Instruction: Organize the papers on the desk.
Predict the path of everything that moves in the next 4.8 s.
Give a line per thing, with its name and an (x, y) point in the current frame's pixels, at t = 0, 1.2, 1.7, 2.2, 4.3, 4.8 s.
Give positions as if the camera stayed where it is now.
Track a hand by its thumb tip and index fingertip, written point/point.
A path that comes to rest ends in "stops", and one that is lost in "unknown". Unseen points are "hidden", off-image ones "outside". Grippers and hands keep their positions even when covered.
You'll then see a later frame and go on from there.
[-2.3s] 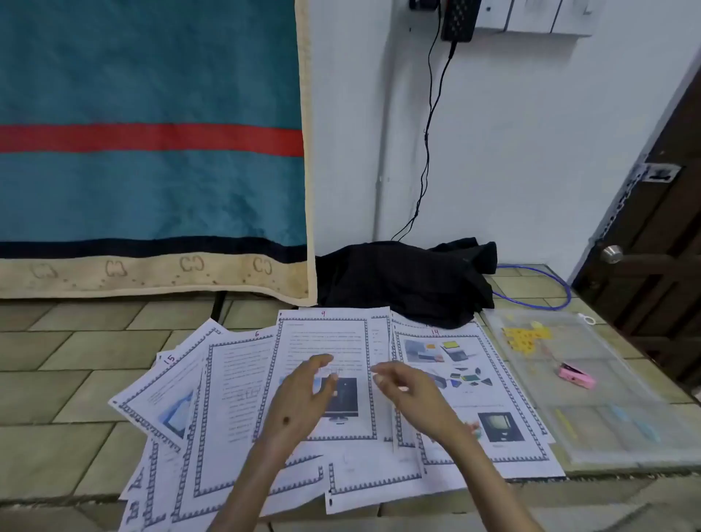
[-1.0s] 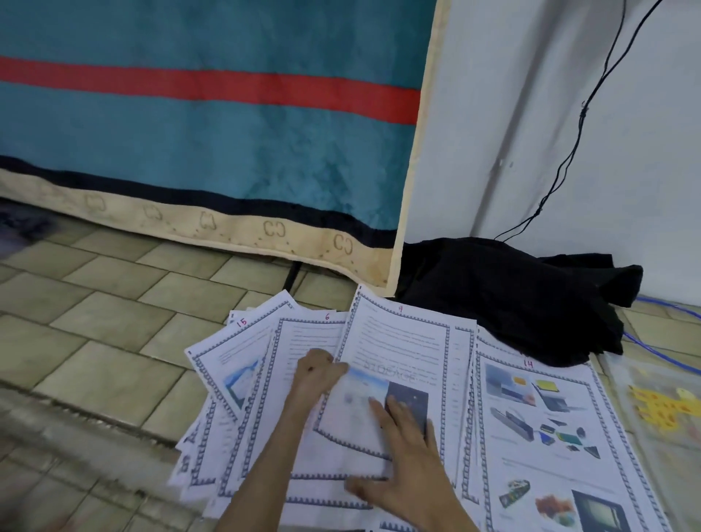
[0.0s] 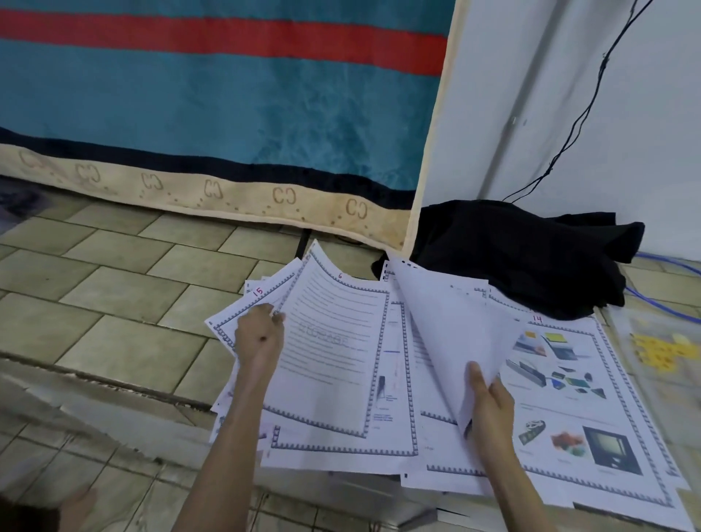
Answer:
page 9 with monitor picture: (449, 340) (355, 364) (343, 341) stops
page 6 with text: (329, 351) (291, 330) stops
page 1 with text: (480, 332) (480, 332) (442, 338) (439, 341) (680, 446) outside
left hand: (278, 311)/(272, 314) (367, 355)/(351, 317) (388, 344)/(368, 319) (385, 350)/(369, 312) unknown
right hand: (472, 364)/(465, 359) (443, 370)/(442, 357) (456, 300)/(474, 272) (472, 284)/(475, 290) outside unknown

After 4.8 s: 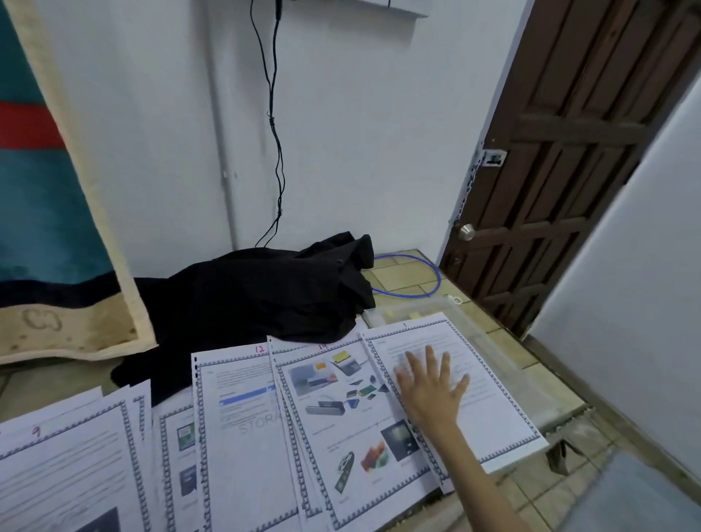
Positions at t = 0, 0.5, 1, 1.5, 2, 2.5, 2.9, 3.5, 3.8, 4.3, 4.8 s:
page 9 with monitor picture: (71, 483) outside outside outside outside (37, 530) stops
page 1 with text: (444, 394) (459, 379) stops
page 14 with colorful storage device pictures: (350, 422) (350, 422) (350, 422) (350, 422) (350, 422) (350, 422) (349, 415) (353, 412) (367, 417) (362, 416) (368, 408)
page 10 with short text: hidden hidden hidden hidden hidden hidden hidden (301, 430) (303, 436) (355, 417) (362, 412)
page 2 with text lists: hidden hidden hidden hidden hidden hidden hidden hidden hidden (307, 411) (291, 440)

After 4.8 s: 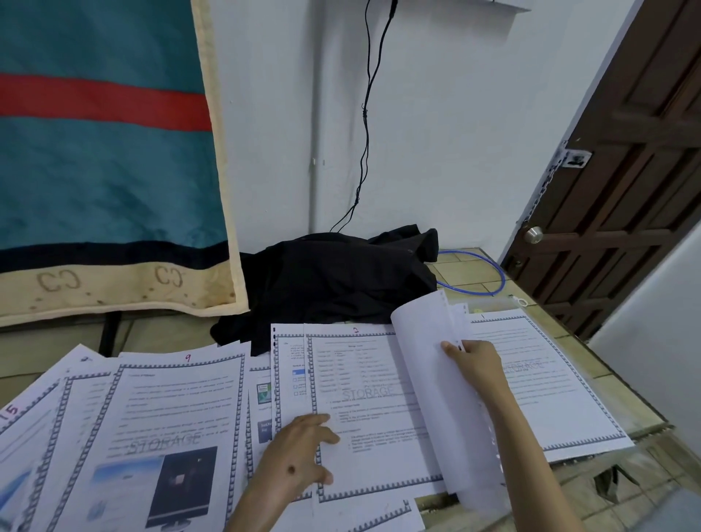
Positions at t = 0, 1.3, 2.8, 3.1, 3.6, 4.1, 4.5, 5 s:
page 1 with text: (531, 375) (531, 375) (478, 374) (428, 389) (407, 397) (409, 394) (427, 377) (508, 385)
page 14 with colorful storage device pictures: (444, 389) (417, 405) hidden (498, 451) stops
page 2 with text lists: (367, 408) (313, 410) (396, 400) (360, 401) (351, 401) hidden hidden hidden
left hand: (336, 470)/(341, 423) (286, 396)/(269, 383) (363, 376)/(365, 372) (347, 355)/(371, 365) (354, 371)/(364, 365) (370, 372)/(364, 362) (389, 356)/(386, 347) (369, 381)/(347, 349)
right hand: (445, 344)/(473, 355) (355, 386)/(359, 362) (439, 359)/(449, 362) (380, 375)/(389, 389) (428, 361)/(429, 357) (452, 372)/(455, 379) (471, 362)/(484, 374) (543, 381)/(530, 353)

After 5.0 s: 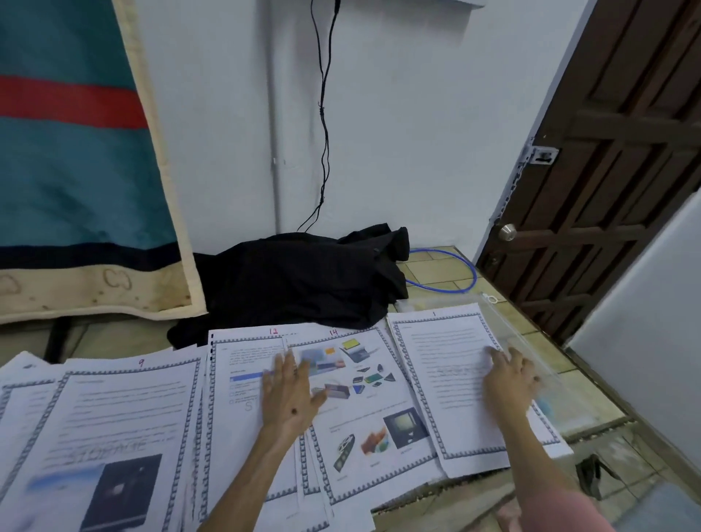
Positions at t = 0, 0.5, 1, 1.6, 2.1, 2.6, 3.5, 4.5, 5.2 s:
page 9 with monitor picture: (109, 450) (109, 450) (109, 450) (109, 450) (109, 450) (109, 450) (128, 459) (174, 420) (206, 385)
page 6 with text: (22, 422) (22, 422) (22, 422) (22, 422) (22, 422) (22, 422) (22, 422) outside (120, 422)
page 1 with text: (471, 382) (447, 372) stops
page 14 with colorful storage device pictures: (361, 406) (361, 406) (365, 395) (350, 393) (354, 360) (367, 396) stops
page 12 with blue bar: (246, 411) (246, 411) (246, 411) (246, 411) (248, 421) (287, 408) (180, 483) stops
left hand: (325, 382)/(305, 350) (270, 376)/(254, 354) (206, 430)/(191, 424) (207, 429)/(198, 431) (217, 426)/(201, 419) (264, 416)/(268, 389) (23, 476)/(7, 478) outside outside
right hand: (502, 376)/(492, 349) (381, 355)/(377, 340) (309, 389)/(307, 363) (352, 361)/(345, 353) (347, 352)/(341, 350) (303, 365)/(323, 366) outside/(72, 505) (108, 484)/(144, 465) (179, 456)/(197, 445)

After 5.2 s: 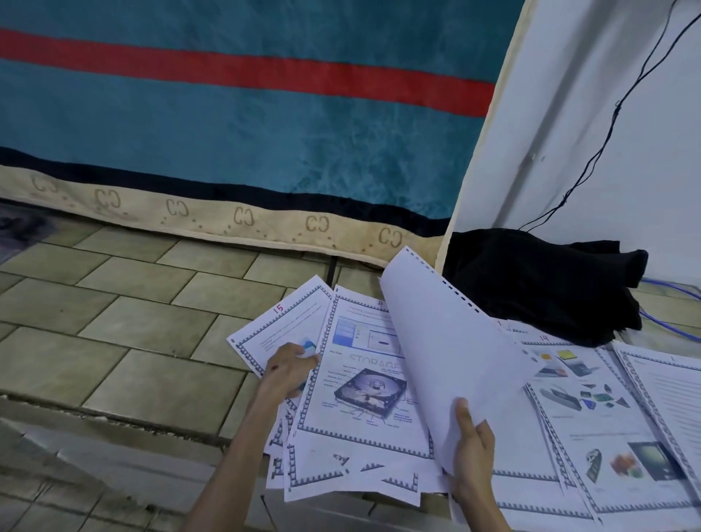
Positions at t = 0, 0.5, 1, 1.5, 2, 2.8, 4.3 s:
page 9 with monitor picture: (449, 346) (444, 329) (455, 342) (479, 341) (485, 341) (403, 359) (400, 353)
page 6 with text: (438, 351) (439, 340) (452, 347) (474, 346) (479, 347) (349, 331) (349, 331)
page 11 with hard disk diagram: (361, 378) (379, 368) (447, 352) (473, 351) (479, 351) hidden hidden
page 15 with two blue pictures: (279, 335) (279, 335) (329, 367) (315, 347) (240, 352) (299, 371) (378, 359)
page 3 with text: hidden hidden (412, 423) (412, 423) (412, 423) hidden (454, 233)
left hand: (317, 353)/(305, 352) (343, 344)/(350, 350) (295, 339)/(262, 336) (257, 320)/(254, 325) (182, 309)/(177, 320) (283, 307)/(288, 325) (325, 133)/(321, 120)
right hand: (460, 394)/(457, 392) (437, 409)/(431, 387) (460, 399)/(453, 385) (481, 398)/(483, 389) (491, 396)/(475, 385) (385, 417)/(380, 377) (347, 401)/(341, 376)

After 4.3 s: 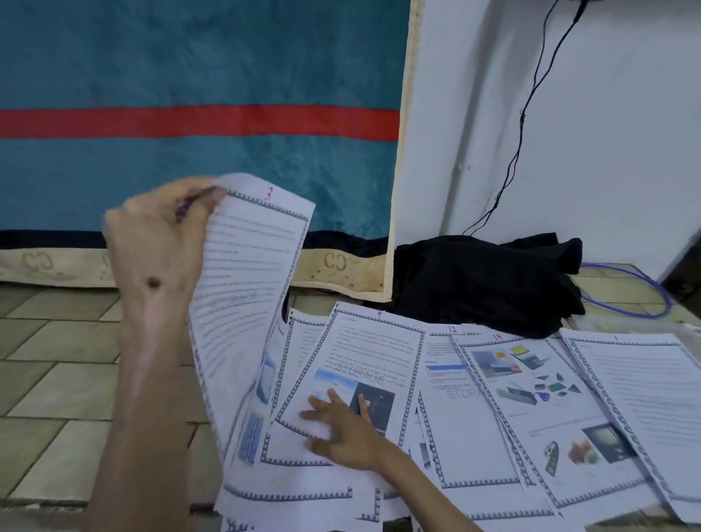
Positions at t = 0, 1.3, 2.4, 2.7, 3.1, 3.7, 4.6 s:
page 1 with text: (646, 406) outside (595, 323) (511, 387) (523, 356) (547, 319) (652, 387)
page 3 with text: (241, 296) (507, 389) (509, 419) (453, 416) (458, 336) (481, 298) (586, 363)
left hand: (214, 181)/(213, 169) (473, 380)/(459, 360) (436, 342)/(466, 367) (469, 354)/(457, 366) (488, 355)/(487, 333) (535, 360)/(516, 337) (361, 355)/(324, 352)
right hand: (301, 438)/(296, 411) (614, 394)/(618, 423) (661, 309)/(651, 305) (556, 388)/(586, 398) (569, 364)/(555, 356) (618, 365)/(619, 354) (525, 382)/(511, 374)

